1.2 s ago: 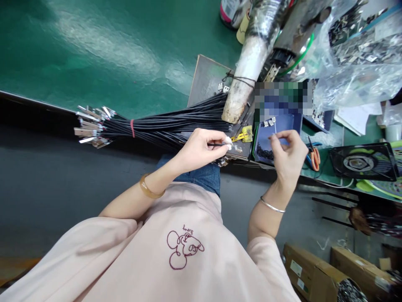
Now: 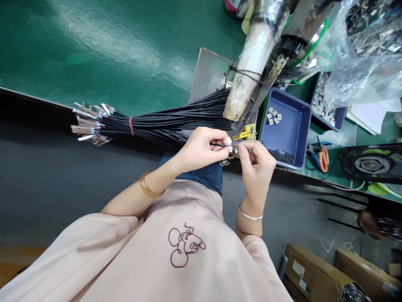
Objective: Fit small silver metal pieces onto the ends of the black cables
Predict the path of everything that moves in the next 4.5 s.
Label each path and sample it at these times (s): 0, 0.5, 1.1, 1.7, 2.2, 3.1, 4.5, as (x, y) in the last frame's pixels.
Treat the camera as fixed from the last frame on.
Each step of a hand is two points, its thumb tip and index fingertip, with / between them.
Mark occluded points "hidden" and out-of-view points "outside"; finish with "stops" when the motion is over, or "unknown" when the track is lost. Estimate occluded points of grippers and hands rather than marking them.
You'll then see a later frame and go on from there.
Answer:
bundle of black cables with red band: (156, 126) (156, 126) (156, 126) (156, 126) (156, 126) (160, 116) (160, 127)
left hand: (227, 151)/(225, 153) (228, 150)/(226, 154) (231, 146)/(231, 148) (232, 141)/(231, 145) (232, 146)/(232, 150) (201, 96)/(189, 95) (190, 155)/(192, 150)
right hand: (241, 146)/(237, 151) (244, 147)/(239, 145) (241, 147)/(245, 154) (239, 143)/(241, 147) (244, 148)/(246, 153) (252, 140)/(251, 144) (214, 165)/(212, 157)

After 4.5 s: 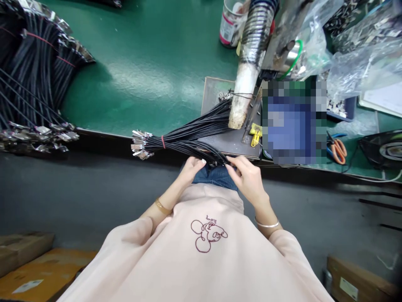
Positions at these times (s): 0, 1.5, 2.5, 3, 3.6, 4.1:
bundle of black cables with red band: (182, 141) (177, 139) (188, 121) (185, 125) (180, 121) (176, 130)
left hand: (207, 160)/(207, 156) (205, 158)/(209, 155) (209, 123)/(206, 97) (208, 117)/(204, 102) (208, 120)/(207, 98) (200, 142)/(210, 134)
right hand: (227, 165)/(224, 160) (234, 157)/(217, 166) (196, 147)/(198, 128) (196, 140)/(197, 137) (179, 173)/(179, 171) (207, 149)/(199, 139)

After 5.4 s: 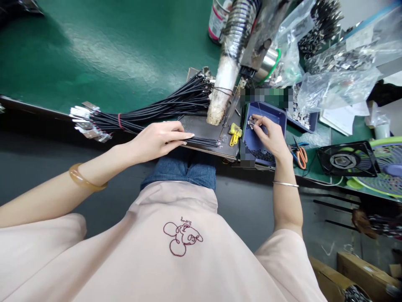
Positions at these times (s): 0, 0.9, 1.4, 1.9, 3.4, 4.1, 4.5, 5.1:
small silver metal connector: hidden hidden hidden hidden hidden hidden (256, 139) (239, 151)
left hand: (184, 142)/(194, 139) (189, 144)/(195, 143) (191, 141)/(196, 140) (191, 141)/(196, 140) (195, 143)/(199, 145) (203, 145)/(207, 145) (214, 155)/(216, 156) (212, 154)/(210, 159)

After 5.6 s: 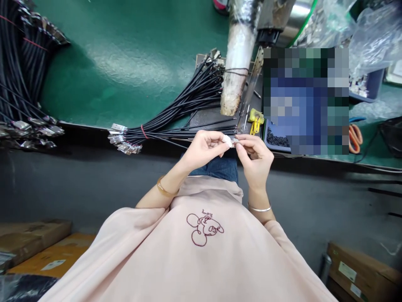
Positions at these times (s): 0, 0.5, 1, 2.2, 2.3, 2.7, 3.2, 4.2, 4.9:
small silver metal connector: (234, 142) (235, 143) (232, 148) (236, 138) (236, 135) stops
left hand: (237, 147)/(229, 151) (241, 150)/(229, 155) (236, 150)/(225, 158) (233, 141)/(233, 143) (232, 139)/(233, 143) (235, 134)/(234, 139) (236, 132)/(234, 136) (234, 137)/(230, 144) (234, 137)/(234, 141)
right hand: (238, 144)/(235, 145) (238, 147)/(234, 147) (235, 151)/(229, 149) (242, 148)/(243, 148) (244, 144)/(244, 145) (241, 144)/(239, 149) (240, 142)/(239, 147) (240, 145)/(239, 150) (241, 140)/(242, 144)

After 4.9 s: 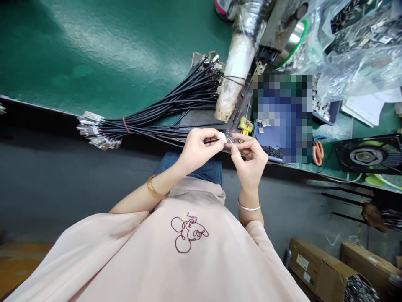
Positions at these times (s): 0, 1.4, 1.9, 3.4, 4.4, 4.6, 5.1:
small silver metal connector: (229, 140) (227, 140) (228, 140) (228, 142) (223, 155) (224, 156) (228, 154)
left hand: (225, 143)/(224, 146) (223, 142)/(223, 146) (222, 141)/(223, 145) (223, 143)/(225, 143) (221, 156)/(219, 158) (219, 156)/(216, 160) (223, 156)/(223, 162)
right hand: (231, 146)/(232, 150) (230, 145)/(230, 149) (231, 144)/(231, 148) (231, 145)/(230, 151) (228, 152)/(227, 156) (282, 146)/(276, 148) (257, 137)/(259, 140)

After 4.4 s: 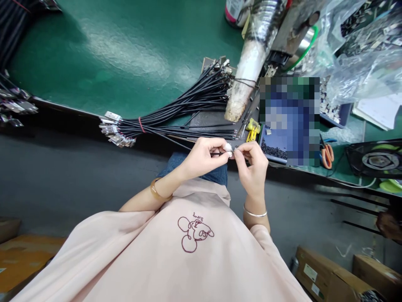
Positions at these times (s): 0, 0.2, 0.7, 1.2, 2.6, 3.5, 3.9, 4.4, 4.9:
small silver metal connector: (232, 154) (233, 155) (237, 153) (234, 146) (236, 149) (236, 148) (235, 149) (237, 144) (236, 138)
left hand: (230, 155)/(228, 157) (229, 155)/(226, 159) (232, 155)/(231, 162) (232, 150)/(227, 152) (228, 152)/(224, 154) (228, 153)/(226, 156) (234, 152)/(231, 154) (233, 145)/(231, 148) (236, 141)/(233, 143)
right hand: (237, 151)/(236, 155) (292, 146)/(286, 148) (265, 139)/(267, 141) (251, 146)/(249, 148) (241, 144)/(236, 155) (241, 145)/(241, 153) (239, 149)/(236, 153) (247, 145)/(250, 149) (242, 141)/(242, 145)

